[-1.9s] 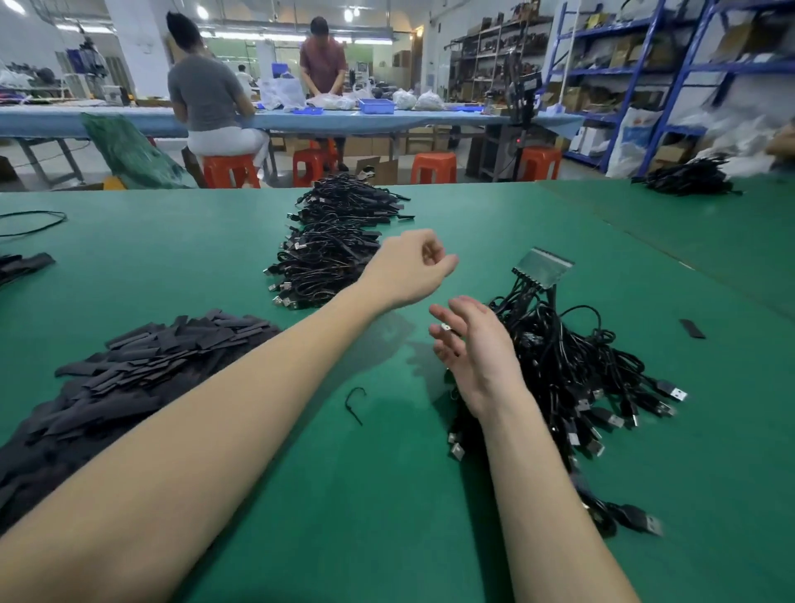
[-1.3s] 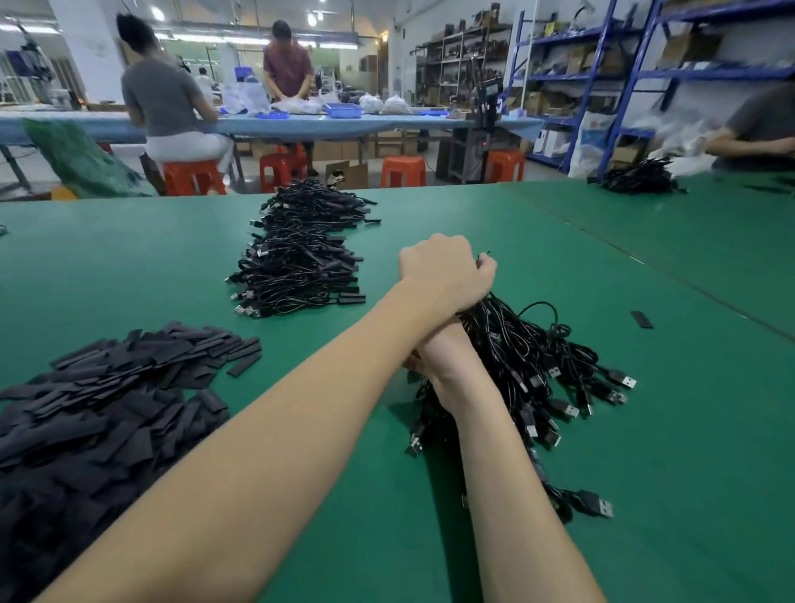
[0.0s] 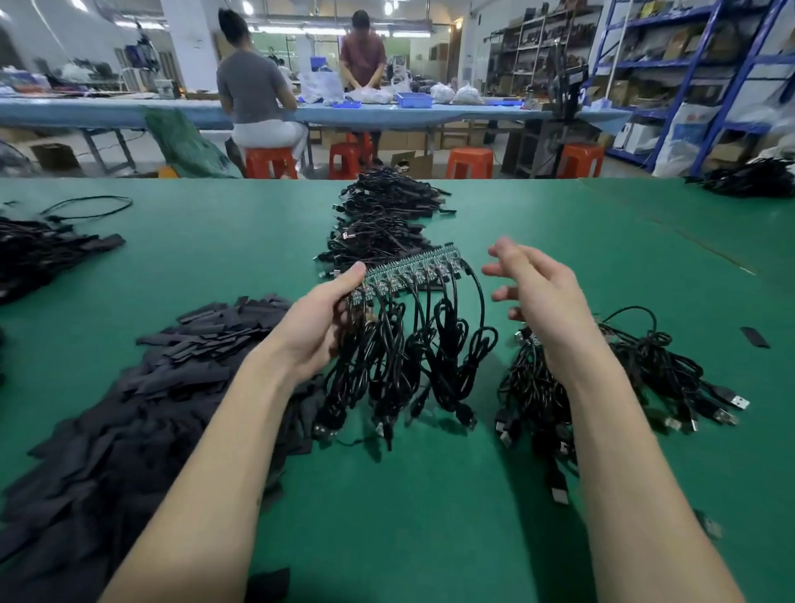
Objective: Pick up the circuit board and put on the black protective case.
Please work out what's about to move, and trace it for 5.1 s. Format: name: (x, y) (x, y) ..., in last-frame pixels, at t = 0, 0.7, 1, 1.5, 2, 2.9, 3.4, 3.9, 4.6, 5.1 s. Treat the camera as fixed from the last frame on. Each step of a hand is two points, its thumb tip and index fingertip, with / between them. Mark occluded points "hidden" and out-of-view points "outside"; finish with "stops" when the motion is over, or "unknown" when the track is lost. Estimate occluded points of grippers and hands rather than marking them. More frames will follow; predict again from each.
circuit board strip with black cables: (400, 323) (413, 379) (438, 393) (440, 395) (420, 397) (370, 398) stops
black USB cable with small circuit board: (476, 348) (499, 409) (500, 405) (499, 403) (491, 385) (444, 372) (444, 375) (443, 377) (434, 380) (433, 380)
flat black protective sleeve: hidden hidden hidden hidden hidden hidden (327, 339) (366, 259) (458, 291) (454, 298)
left hand: (366, 260)/(369, 263) (404, 262)/(395, 302) (461, 261)/(439, 312) (462, 265)/(431, 309) (447, 260)/(437, 300) (439, 325)/(436, 330) unknown
right hand: (504, 238)/(488, 248) (458, 317)/(460, 319) (466, 296)/(462, 309) (462, 307)/(476, 324) (483, 281)/(489, 291) (360, 281)/(351, 286) (334, 320)/(319, 326) (366, 265)/(378, 264) (460, 294)/(453, 277) (456, 302)/(449, 286)

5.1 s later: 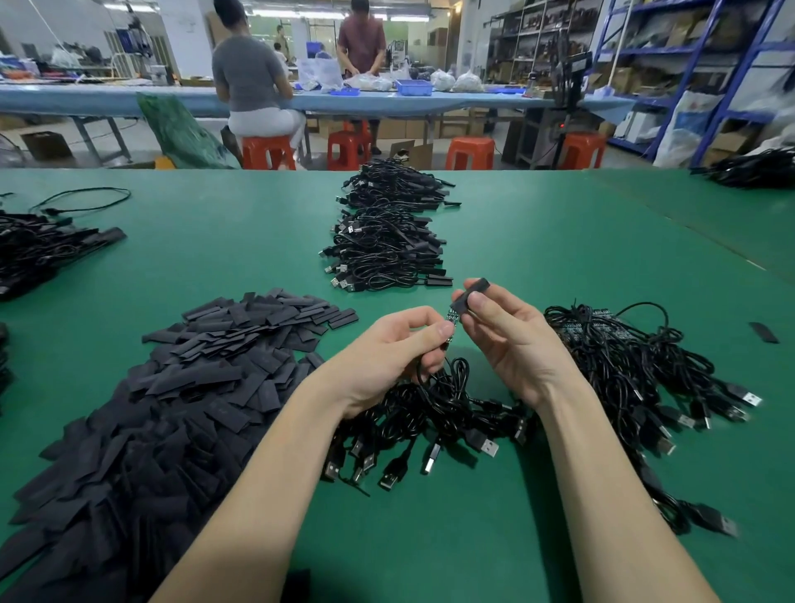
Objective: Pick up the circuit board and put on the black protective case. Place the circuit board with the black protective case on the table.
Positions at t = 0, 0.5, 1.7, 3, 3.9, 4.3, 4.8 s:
black USB cable with small circuit board: (450, 379) (448, 377) (447, 377) (438, 374) (473, 356) (445, 262) (395, 246)
flat black protective sleeve: (470, 296) (461, 316) (459, 298) (438, 280) (505, 271) (503, 250) hidden
left hand: (455, 323)/(445, 341) (435, 338)/(425, 353) (440, 319)/(438, 316) (431, 307)/(423, 301) (484, 348)/(472, 331) (448, 254)/(452, 229) (383, 247)/(388, 233)
right hand: (471, 300)/(465, 283) (474, 321)/(451, 301) (459, 299)/(450, 289) (432, 287)/(437, 263) (510, 263)/(519, 251) (513, 260)/(511, 262) (439, 318)/(437, 326)

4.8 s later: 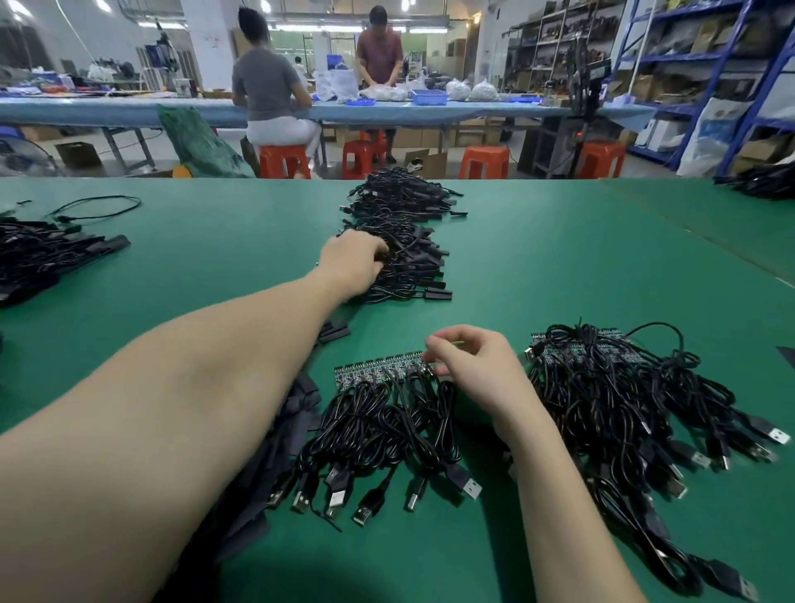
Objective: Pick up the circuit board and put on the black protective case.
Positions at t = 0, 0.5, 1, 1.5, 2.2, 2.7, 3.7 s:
circuit board strip with black cables: (385, 410) (386, 416) (371, 422) (364, 433) (366, 453) stops
black USB cable with small circuit board: (445, 410) (444, 425) (454, 425) (452, 429) (469, 385) (450, 363) (434, 388)
left hand: (380, 260)/(386, 245) (395, 336)/(398, 348) (414, 338)/(409, 338) (410, 345)/(413, 341) (446, 310)/(456, 332) (455, 313)/(464, 338) (435, 328)/(427, 323)
right hand: (430, 337)/(428, 345) (432, 351)/(430, 358) (413, 335)/(412, 343) (417, 338)/(424, 361) (458, 281)/(460, 288) (485, 284)/(483, 295) (440, 290)/(432, 298)

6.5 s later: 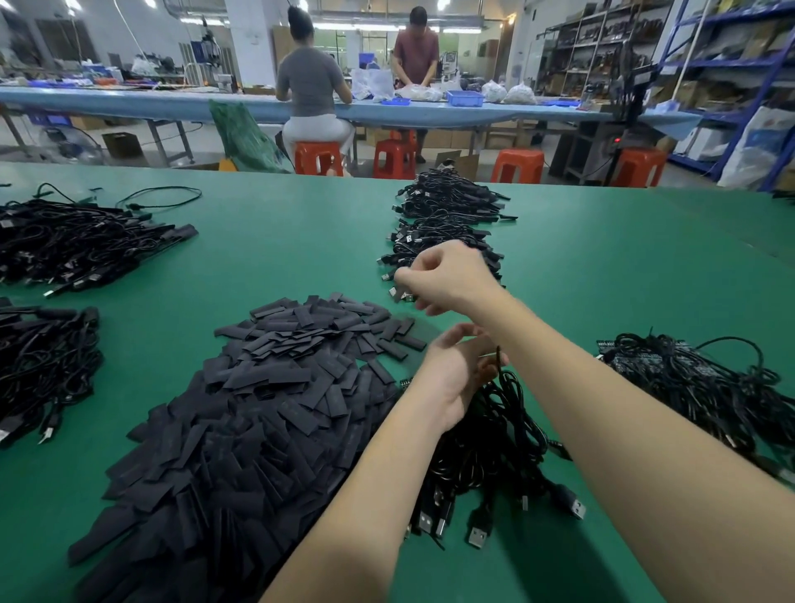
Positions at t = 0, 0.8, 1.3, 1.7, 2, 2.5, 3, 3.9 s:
flat black protective sleeve: hidden (550, 310) (553, 304) (546, 317) (536, 327) (546, 319) (540, 321) (529, 311)
left hand: (490, 339)/(489, 334) (497, 326)/(498, 327) (508, 334)/(514, 335) (512, 344)/(513, 345) (511, 345)/(515, 346) (510, 345)/(511, 334) (514, 345)/(516, 338) (518, 333)/(514, 326)
right hand: (405, 276)/(414, 295) (549, 314)/(542, 298) (543, 306)/(548, 293) (544, 321)/(540, 309) (535, 336)/(529, 319) (548, 322)/(539, 311) (538, 323)/(525, 316) (532, 303)/(533, 287)

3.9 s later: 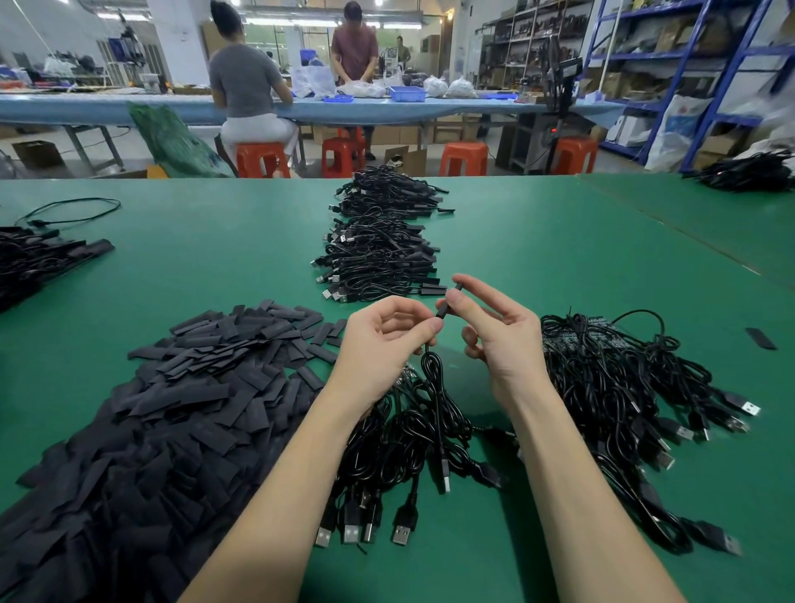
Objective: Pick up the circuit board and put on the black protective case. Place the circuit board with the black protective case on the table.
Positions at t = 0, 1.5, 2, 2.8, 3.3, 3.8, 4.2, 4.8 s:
circuit board strip with black cables: (379, 435) (379, 435) (379, 435) (379, 435) (379, 416) (377, 414) (380, 414) (398, 451)
black USB cable with small circuit board: (431, 373) (472, 340) (400, 248) (398, 262) (385, 261) hidden hidden hidden
flat black protective sleeve: (450, 302) (500, 263) hidden hidden hidden hidden hidden hidden
black USB cable with small circuit board: hidden hidden (441, 412) (441, 412) (456, 399) (459, 396) (458, 384) (446, 354)
left hand: (441, 325)/(435, 318) (480, 342)/(465, 335) (376, 249)/(380, 243) (393, 266)/(391, 261) (412, 335)/(407, 340) (422, 334)/(422, 333) (424, 336)/(419, 331) (443, 309)/(447, 310)
right hand: (451, 294)/(453, 279) (515, 258)/(519, 252) (456, 306)/(452, 302) (423, 336)/(426, 347) (423, 344)/(430, 334) (419, 327)/(414, 331) (430, 311)/(435, 324) (442, 283)/(462, 301)

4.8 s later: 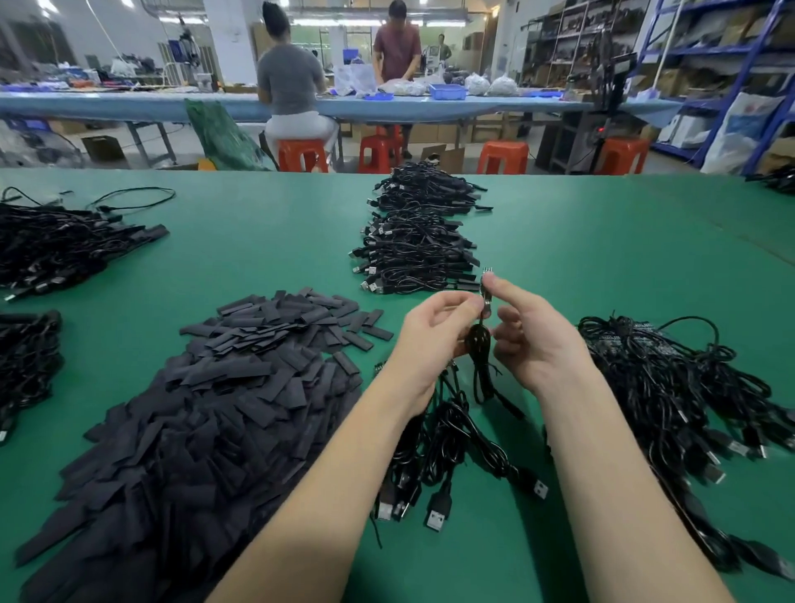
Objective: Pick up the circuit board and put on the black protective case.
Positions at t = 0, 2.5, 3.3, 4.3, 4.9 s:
black USB cable with small circuit board: (479, 348) (462, 360) (459, 366) (462, 367) (459, 373)
flat black protective sleeve: hidden (412, 238) (493, 303) (517, 282) (510, 303)
left hand: (479, 303)/(483, 305) (465, 314)/(464, 314) (464, 311)/(471, 309) (477, 318)/(484, 317) (485, 327)/(490, 329)
right hand: (480, 277)/(499, 296) (398, 258)/(412, 244) (482, 314)/(490, 302) (506, 286)/(508, 275) (508, 306)/(501, 293)

